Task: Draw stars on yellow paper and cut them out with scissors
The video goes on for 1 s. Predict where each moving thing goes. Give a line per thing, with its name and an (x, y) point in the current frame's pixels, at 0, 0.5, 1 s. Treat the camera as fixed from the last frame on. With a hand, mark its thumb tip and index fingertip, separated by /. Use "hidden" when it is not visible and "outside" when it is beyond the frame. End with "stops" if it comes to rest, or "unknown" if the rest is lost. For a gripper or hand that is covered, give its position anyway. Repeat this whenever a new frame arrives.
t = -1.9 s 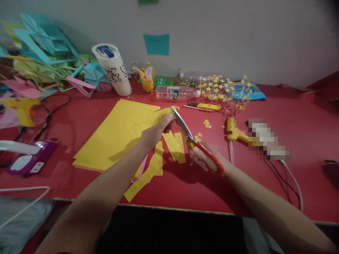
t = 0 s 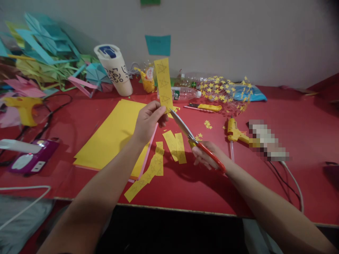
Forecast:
yellow paper strip with drawn stars: (165, 85) (172, 84) (178, 86)
left hand: (165, 107)/(162, 115) (167, 110)/(165, 117) (169, 114)/(166, 119)

